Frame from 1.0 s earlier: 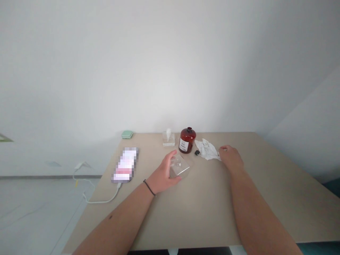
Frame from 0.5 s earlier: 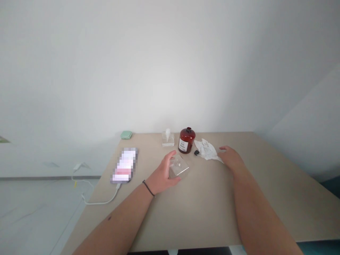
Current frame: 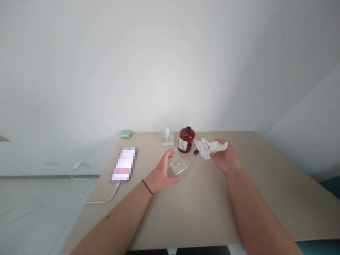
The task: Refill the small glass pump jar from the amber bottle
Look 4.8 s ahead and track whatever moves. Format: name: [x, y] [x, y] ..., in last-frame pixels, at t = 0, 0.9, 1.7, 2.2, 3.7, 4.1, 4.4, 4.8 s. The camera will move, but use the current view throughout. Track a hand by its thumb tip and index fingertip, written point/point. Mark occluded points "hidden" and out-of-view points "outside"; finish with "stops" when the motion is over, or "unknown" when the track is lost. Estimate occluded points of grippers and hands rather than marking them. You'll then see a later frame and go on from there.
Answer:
clear square glass jar: [178, 166] [174, 165] [171, 159] [171, 160] [169, 161] stops
amber bottle with white label: [186, 140] [186, 140] [186, 140] [197, 145] [191, 150] stops
small crumpled white tissue: [217, 147] [191, 171] stops
left hand: [180, 179]/[172, 149] [172, 177]/[170, 148] [173, 165]/[164, 145] [173, 165]/[162, 145] [170, 167]/[167, 150] [170, 168]/[168, 153] [170, 169]/[169, 156] [170, 169]/[169, 156]
right hand: [218, 139]/[215, 141] [189, 153]/[190, 155] [183, 144]/[192, 132] [193, 153]/[201, 136] [194, 156]/[187, 143] [195, 156]/[185, 144] [195, 155]/[185, 145] [195, 152]/[183, 145]

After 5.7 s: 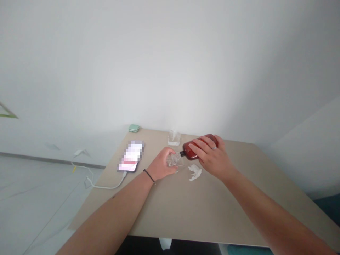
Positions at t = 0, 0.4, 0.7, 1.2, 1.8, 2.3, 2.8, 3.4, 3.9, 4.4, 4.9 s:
amber bottle with white label: [199, 147] [199, 146] [199, 146] [198, 145] [197, 143] [195, 143] [189, 143] [184, 142] [180, 142] stops
left hand: [176, 167]/[175, 155] [177, 167]/[175, 155] [177, 167]/[175, 154] [177, 167]/[175, 155] [178, 168]/[175, 150] [180, 169]/[174, 152] [179, 170]/[172, 146] stops
right hand: [199, 151]/[190, 146] [199, 150]/[190, 145] [198, 149]/[189, 145] [198, 149]/[188, 146] [197, 149]/[185, 146] [194, 149]/[183, 147] [187, 148]/[177, 146] [182, 148]/[172, 146] [179, 147]/[170, 147] [177, 148]/[169, 146] [176, 149]/[169, 146]

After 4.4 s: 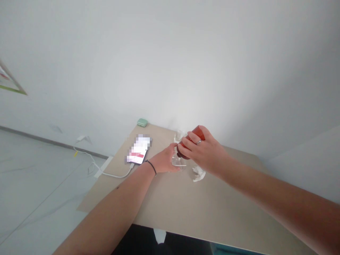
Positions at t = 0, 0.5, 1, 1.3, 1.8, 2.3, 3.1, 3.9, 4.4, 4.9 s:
amber bottle with white label: [192, 142] [193, 142] [194, 141] [195, 141] [195, 142] [195, 141] [193, 143] [211, 148] [203, 138] [204, 140]
right hand: [190, 149]/[182, 146] [188, 150]/[181, 146] [188, 150]/[180, 146] [188, 149]/[181, 146] [188, 150]/[181, 146] [188, 150]/[181, 146] [190, 149]/[182, 147] [206, 152]/[215, 140] [197, 139]/[209, 132] unknown

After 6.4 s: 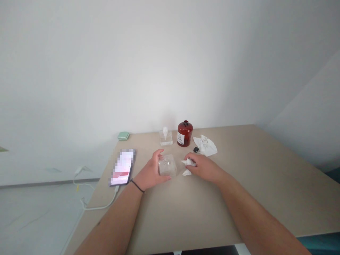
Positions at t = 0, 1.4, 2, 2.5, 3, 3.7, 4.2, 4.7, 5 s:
clear square glass jar: [167, 166] [175, 176] [176, 178] [173, 181] [169, 185] [165, 165] [164, 156] stops
small crumpled white tissue: [188, 166] [183, 175] [182, 163] [182, 166] [185, 167] [184, 173] [181, 171] stops
left hand: [170, 178]/[162, 150] [178, 184]/[173, 163] [176, 176]/[174, 164] [169, 170]/[175, 168] [163, 164]/[174, 174] [155, 158]/[168, 156] [159, 156]/[161, 148] [161, 159]/[162, 148] [161, 160]/[162, 148]
right hand: [188, 166]/[185, 163] [182, 163]/[180, 170] [185, 167]/[179, 166] [188, 172]/[177, 169] [188, 173]/[179, 175] [179, 168]/[174, 162] [198, 148]/[198, 145] [207, 148]/[200, 146] [209, 150]/[199, 147]

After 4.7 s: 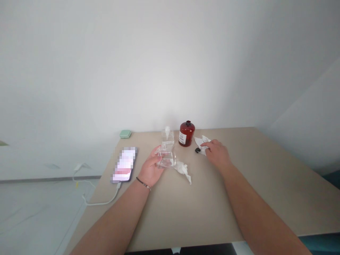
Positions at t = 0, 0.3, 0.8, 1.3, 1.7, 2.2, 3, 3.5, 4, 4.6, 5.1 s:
clear square glass jar: [166, 157] [167, 157] [167, 157] [167, 158] [167, 158] [168, 157] [175, 172] [178, 180] [178, 171] [174, 166] [167, 166]
white pump head with tube: [205, 142] [205, 142] [206, 142] [205, 142] [206, 143] [207, 146] [208, 143] [202, 147] [180, 157] [178, 156] [174, 157]
small black bottle cap: [198, 150] [198, 150] [198, 150] [199, 147] [190, 149] stops
spread-out white tissue: [202, 145] [202, 145] [204, 145] [204, 146] [205, 147] [207, 150] [210, 151] stops
left hand: [163, 158]/[164, 147] [163, 158]/[164, 147] [163, 159]/[164, 148] [164, 159]/[164, 148] [164, 159]/[165, 148] [165, 159]/[165, 148] [174, 173]/[176, 157] [177, 181]/[182, 163] [179, 176]/[176, 156] [177, 174]/[171, 155] [169, 174]/[167, 155]
right hand: [208, 149]/[201, 146] [210, 151]/[200, 147] [209, 150]/[202, 148] [210, 150]/[203, 146] [210, 154]/[202, 152] [209, 154]/[203, 150] [213, 141]/[202, 133] [206, 148]/[195, 142] [181, 164]/[180, 155] [176, 161]/[174, 153] [171, 162]/[167, 155]

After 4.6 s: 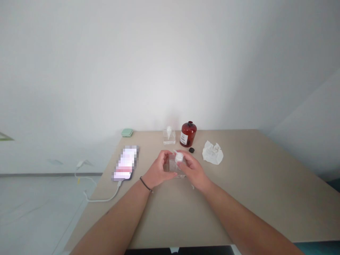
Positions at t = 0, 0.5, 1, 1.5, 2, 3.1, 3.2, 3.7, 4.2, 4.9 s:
clear square glass jar: [175, 166] [168, 166] [173, 166] [175, 167] stops
left hand: [178, 174]/[172, 155] [170, 174]/[168, 155] [174, 174]/[169, 151] [174, 173]/[179, 152] [174, 173]/[177, 151] [175, 173]/[180, 153] [175, 174]/[179, 154] [176, 174]/[180, 152] stops
right hand: [177, 161]/[175, 153] [172, 162]/[168, 155] [177, 158]/[173, 156] [178, 158]/[172, 155] [176, 160]/[172, 155] [177, 161]/[175, 157] stops

